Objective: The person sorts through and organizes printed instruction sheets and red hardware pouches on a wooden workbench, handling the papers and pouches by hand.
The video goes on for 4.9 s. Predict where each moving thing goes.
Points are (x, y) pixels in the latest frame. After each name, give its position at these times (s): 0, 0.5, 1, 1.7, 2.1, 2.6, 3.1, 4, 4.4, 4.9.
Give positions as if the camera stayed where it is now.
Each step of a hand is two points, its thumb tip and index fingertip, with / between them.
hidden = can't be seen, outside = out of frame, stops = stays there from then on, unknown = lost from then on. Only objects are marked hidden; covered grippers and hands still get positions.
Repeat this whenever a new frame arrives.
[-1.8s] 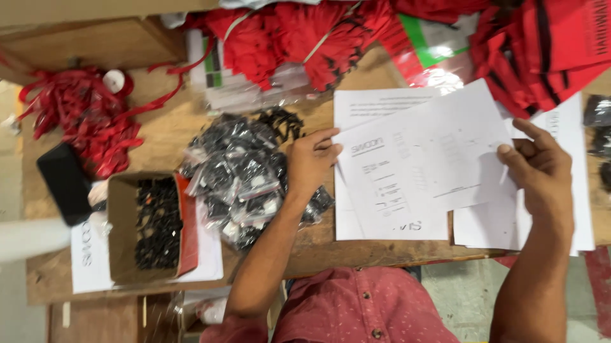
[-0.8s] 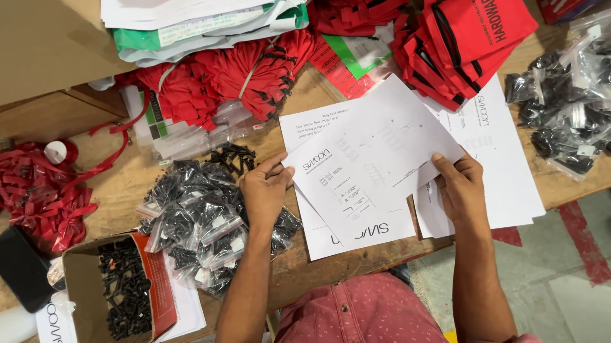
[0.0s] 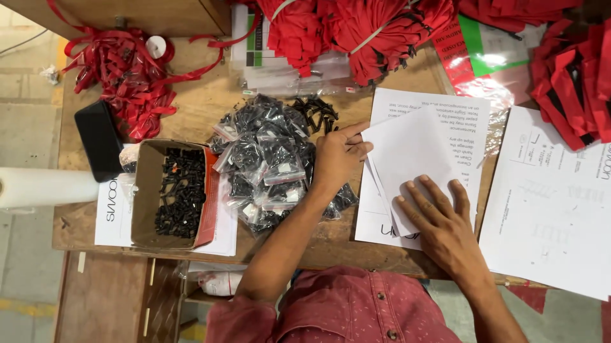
white instruction sheet with diagrams: (412, 167) (409, 166) (405, 181) (414, 178) (424, 183) (437, 146) (417, 157) (401, 148) (404, 143) (410, 155)
left hand: (369, 145)/(368, 120) (370, 145)/(367, 125) (369, 140)/(369, 125) (375, 152)/(381, 137) (375, 149)/(383, 135) (412, 148)/(426, 119) (402, 232)/(392, 197) (380, 221)/(383, 206) (397, 213)/(389, 192) (410, 203)/(398, 195)
right hand: (420, 228)/(399, 197) (405, 243)/(391, 200) (411, 171)/(418, 136) (434, 173)/(446, 144) (469, 245)/(481, 218) (445, 172)/(434, 174) (454, 192)/(451, 156) (408, 195)/(389, 164) (410, 195)/(390, 164) (443, 195)/(457, 147)

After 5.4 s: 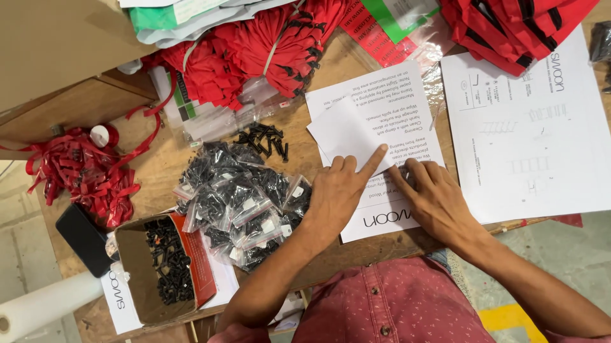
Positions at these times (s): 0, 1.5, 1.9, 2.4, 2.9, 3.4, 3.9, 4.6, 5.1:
white instruction sheet with diagrams: (351, 141) (354, 150) (354, 146) (362, 143) (352, 215) (347, 224) (336, 192) (426, 169) (413, 167)
red hardware pouch: outside outside outside outside outside (374, 47) (362, 139) (365, 145) (355, 150)
left hand: (354, 178)/(384, 142) (347, 137)/(354, 102) (347, 128)/(336, 94) (318, 150)/(322, 145) (315, 213)/(314, 204) (306, 225)/(305, 215) (324, 215)/(330, 207) (392, 197)/(383, 171) (396, 192)/(386, 176)
right hand: (413, 195)/(392, 165) (405, 193)/(403, 178) (372, 171)/(391, 159) (391, 110)/(397, 114) outside (352, 110)/(352, 105) (393, 209)/(387, 176) (415, 189)/(408, 186) (395, 200)/(392, 187)

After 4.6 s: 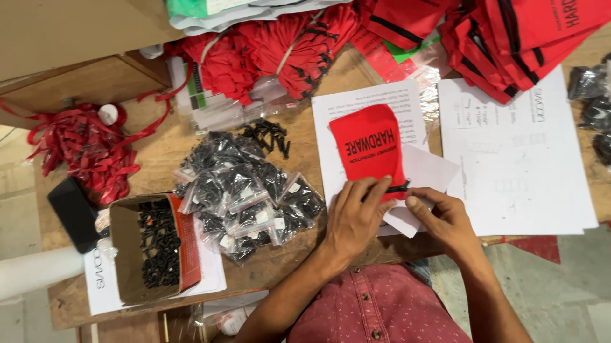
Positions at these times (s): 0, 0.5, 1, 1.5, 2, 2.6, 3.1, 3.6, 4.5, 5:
white instruction sheet with diagrams: (422, 181) (411, 178) (441, 165) (445, 151) (397, 220) (391, 216) (388, 216) (387, 215) (390, 195) (390, 196)
red hardware pouch: (368, 152) (359, 155) (378, 144) (342, 154) (345, 151) (345, 146) (346, 143) (339, 148) (344, 145) (351, 149)
left hand: (390, 203)/(384, 177) (395, 197)/(387, 182) (357, 189)/(355, 181) (362, 189)/(358, 179) (368, 185)/(361, 183) (382, 174)/(380, 164) (380, 176)/(390, 166) (379, 179)/(387, 166) (383, 176)/(387, 161) (398, 180)/(402, 165)
right hand: (411, 199)/(405, 197) (392, 208)/(390, 196) (412, 191)/(406, 187) (422, 171)/(429, 162) (400, 229)/(428, 179) (411, 208)/(412, 186) (407, 202)/(406, 170) (399, 194)/(408, 163) (406, 205)/(400, 204) (399, 195)/(400, 184)

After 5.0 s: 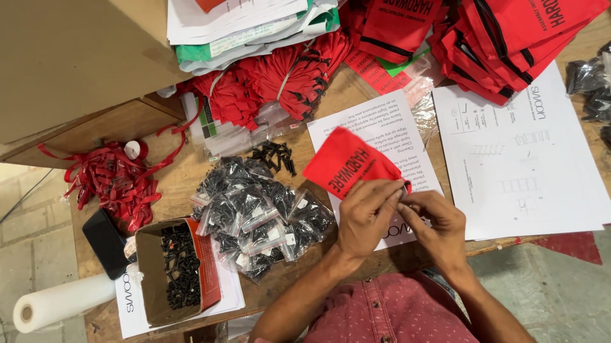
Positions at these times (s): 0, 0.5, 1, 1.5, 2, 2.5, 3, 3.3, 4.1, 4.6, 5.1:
red hardware pouch: (351, 168) (354, 189) (381, 178) (409, 161) (515, 31) stops
white instruction sheet with diagrams: (516, 157) (516, 157) (516, 157) (516, 157) (516, 157) (516, 157) (519, 143) (513, 142) (512, 146) (517, 148) (519, 151)
white care sheet with text: (387, 143) (387, 143) (387, 143) (387, 143) (387, 143) (387, 143) (387, 143) (382, 157) (379, 163) (389, 172) (392, 177)
left hand: (396, 195)/(398, 179) (390, 195)/(390, 183) (378, 199)/(357, 176) (384, 206)/(375, 184) (390, 239)/(384, 206) (417, 252)/(406, 204) (423, 238)/(414, 200) (443, 245)/(450, 207) (426, 239)/(420, 211) (427, 268)/(431, 247) (420, 245)/(416, 241)
right hand: (403, 209)/(404, 197) (400, 220)/(399, 195) (405, 209)/(403, 195) (439, 184)/(435, 173) (505, 86)/(515, 73) (455, 244)/(479, 209) (530, 210)/(529, 215) (518, 205)/(521, 208) (518, 205)/(520, 207) (522, 200)/(523, 203) (518, 206)/(520, 206)

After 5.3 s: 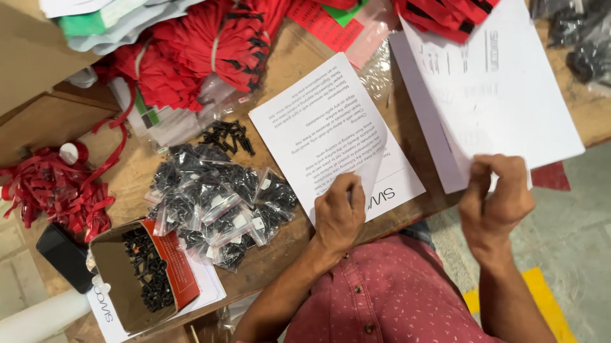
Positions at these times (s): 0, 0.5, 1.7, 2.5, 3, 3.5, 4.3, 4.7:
white instruction sheet with diagrams: (492, 86) (265, 171) (213, 186) (282, 193) (306, 149) (309, 123) (327, 148) (317, 149)
white care sheet with text: (325, 138) (269, 173) hidden (302, 181) (327, 140) (331, 123) hidden hidden
left hand: (363, 190)/(361, 184) (375, 219)/(364, 204) (338, 196)/(329, 191) (251, 171)/(188, 148) (265, 168)/(240, 153) (266, 157)/(238, 149) (260, 148)/(247, 128) (266, 150)/(259, 135)
right hand: (478, 161)/(479, 162) (343, 188)/(323, 177) (442, 171)/(446, 162) (446, 130)/(440, 107) (403, 115)/(399, 89) (411, 92)/(421, 51) (419, 91)/(423, 74) (419, 94)/(421, 76)

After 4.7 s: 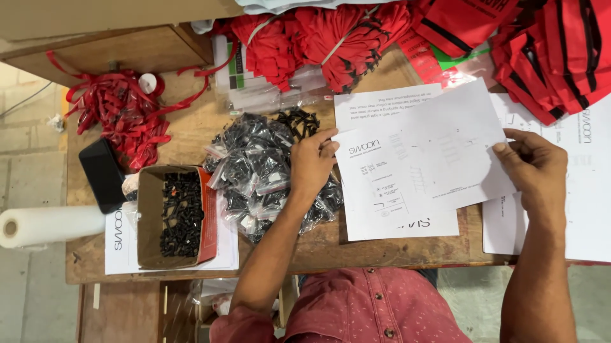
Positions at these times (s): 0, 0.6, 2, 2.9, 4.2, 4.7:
white instruction sheet with diagrams: (422, 155) (390, 178) (371, 181) (383, 186) (372, 157) (378, 156)
left hand: (336, 144)/(334, 128) (333, 145)/(334, 133) (334, 148)/(334, 135) (337, 159)/(341, 149) (379, 232)/(366, 203) (370, 225)/(364, 207)
right hand: (496, 148)/(503, 133) (439, 205)/(432, 172) (373, 206)/(373, 160) (428, 240)/(431, 216) (412, 194)/(385, 160) (405, 192)/(382, 160)

